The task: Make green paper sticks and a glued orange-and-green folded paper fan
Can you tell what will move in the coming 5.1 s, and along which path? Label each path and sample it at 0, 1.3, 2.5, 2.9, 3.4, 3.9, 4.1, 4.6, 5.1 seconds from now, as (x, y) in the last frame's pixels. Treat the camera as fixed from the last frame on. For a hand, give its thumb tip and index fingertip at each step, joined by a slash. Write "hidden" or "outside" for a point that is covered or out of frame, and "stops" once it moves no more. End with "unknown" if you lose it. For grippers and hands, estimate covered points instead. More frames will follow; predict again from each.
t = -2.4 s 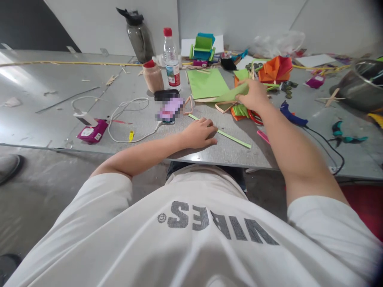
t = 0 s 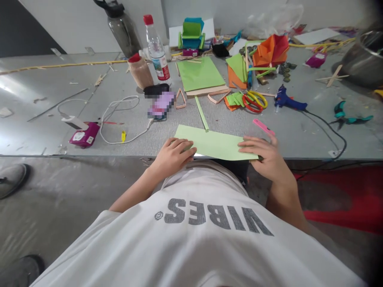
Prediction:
light green paper sheet: (215, 145) (211, 144) (211, 145) (213, 157) (225, 183) (246, 178) (223, 159) (202, 148) (203, 145)
left hand: (190, 155)/(195, 151) (183, 151)/(183, 154) (181, 151)/(182, 151) (180, 172)/(186, 144) (199, 159)/(217, 152) (200, 155)/(205, 154) (187, 152)/(192, 149) (173, 145)/(175, 142) (172, 157)/(175, 156)
right hand: (249, 155)/(239, 155) (230, 153)/(229, 158) (228, 158)/(227, 163) (243, 151)/(240, 152) (226, 150)/(227, 150) (223, 139)/(215, 139) (250, 132)/(249, 126) (209, 168)/(208, 169) (223, 159)/(220, 162)

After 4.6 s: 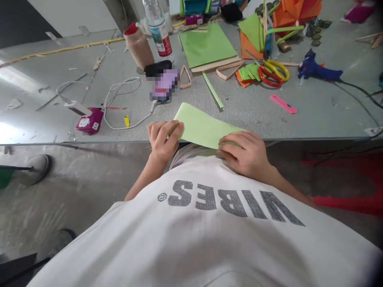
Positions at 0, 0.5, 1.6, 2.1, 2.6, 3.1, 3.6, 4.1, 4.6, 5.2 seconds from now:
light green paper sheet: (211, 130) (211, 127) (216, 124) (218, 124) (219, 119) (216, 120) (217, 124) stops
left hand: (179, 129)/(181, 125) (179, 141)/(181, 141) (176, 135)/(179, 136) (193, 140)/(200, 139) (194, 135)/(197, 139) (191, 132)/(193, 135) (191, 132)/(193, 135) (188, 133)/(193, 134) (173, 137)/(181, 132) (193, 143)/(201, 129)
right hand: (219, 151)/(218, 152) (234, 141)/(231, 145) (244, 130)/(243, 136) (243, 130)/(242, 135) (210, 135)/(210, 139) (210, 132)/(211, 136) (234, 129)/(235, 135) (255, 129)/(254, 135) (260, 128)/(265, 136) (260, 127)/(266, 134)

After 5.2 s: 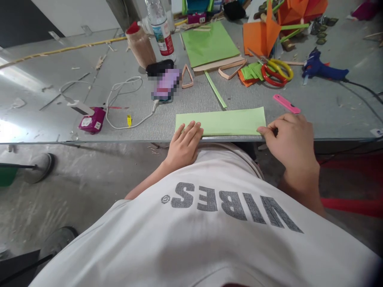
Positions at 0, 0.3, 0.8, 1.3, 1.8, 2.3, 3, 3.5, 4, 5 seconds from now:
left hand: (194, 143)/(203, 129) (200, 145)/(201, 126) (201, 144)/(200, 126) (199, 144)/(203, 130) (190, 143)/(190, 133) (186, 139)/(183, 131) (185, 135)/(185, 140) (182, 131)/(179, 136) (178, 131)/(181, 130) (197, 148)/(200, 130)
right hand: (263, 128)/(269, 135) (249, 133)/(250, 133) (206, 152)/(204, 132) (240, 145)/(245, 124) (249, 141)/(257, 123) (245, 139)/(255, 127) (253, 137)/(253, 141) (258, 132)/(258, 138) (259, 129)/(258, 135) (204, 130)/(205, 134)

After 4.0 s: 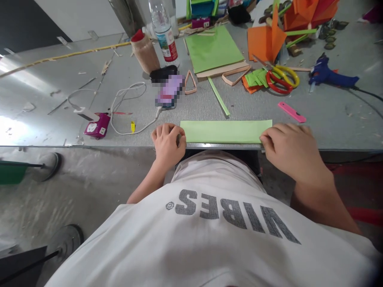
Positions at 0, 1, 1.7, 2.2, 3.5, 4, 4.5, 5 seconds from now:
left hand: (180, 137)/(183, 135) (199, 154)/(202, 138) (200, 153)/(201, 140) (201, 153)/(202, 139) (206, 149)/(204, 135) (192, 142)/(192, 147) (183, 139)/(182, 142) (181, 140)/(182, 140)
right hand: (262, 137)/(261, 143) (206, 136)/(207, 140) (247, 139)/(245, 143) (271, 139)/(268, 140) (250, 148)/(261, 131) (265, 146)/(263, 150) (270, 139)/(270, 143) (222, 148)/(210, 141)

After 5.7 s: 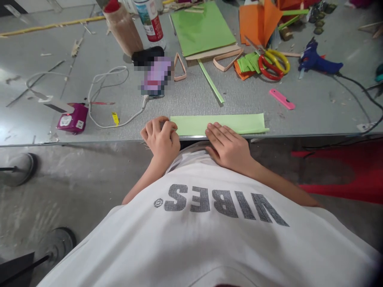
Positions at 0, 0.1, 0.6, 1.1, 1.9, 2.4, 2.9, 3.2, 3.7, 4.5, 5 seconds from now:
left hand: (169, 132)/(176, 131) (169, 133)/(175, 131) (175, 137)/(180, 135) (181, 131)/(180, 138) (180, 128)/(179, 131) (192, 146)/(194, 127) (194, 140)/(196, 129) (188, 140)/(194, 136) (178, 134)/(181, 137) (175, 131)/(177, 136) (176, 127)/(174, 134)
right hand: (207, 147)/(202, 130) (219, 147)/(215, 129) (246, 140)/(244, 131) (253, 131)/(253, 139) (202, 144)/(195, 132) (194, 147)/(184, 132) (234, 147)/(241, 129) (251, 142)/(252, 130) (261, 135)/(254, 134) (255, 135)/(258, 139) (257, 128)/(258, 132)

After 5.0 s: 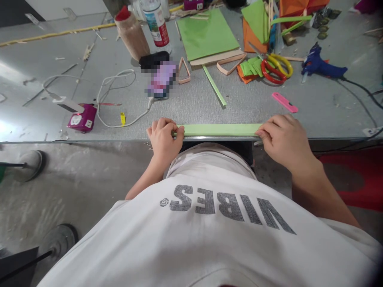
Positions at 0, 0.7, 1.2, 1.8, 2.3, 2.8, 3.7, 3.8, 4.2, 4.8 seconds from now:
left hand: (180, 128)/(177, 135) (181, 132)/(186, 129) (198, 146)/(204, 134) (189, 143)/(192, 132) (222, 150)/(228, 136) (189, 142)/(190, 133) (179, 131)/(175, 134) (178, 130)/(175, 133) (182, 135)/(191, 132) (196, 135)/(198, 136)
right hand: (259, 131)/(260, 135) (250, 137)/(238, 136) (212, 146)/(205, 136) (245, 146)/(242, 133) (241, 146)/(245, 134) (251, 141)/(246, 138) (257, 131)/(259, 135) (258, 131)/(260, 133) (241, 139)/(227, 131) (231, 137)/(229, 139)

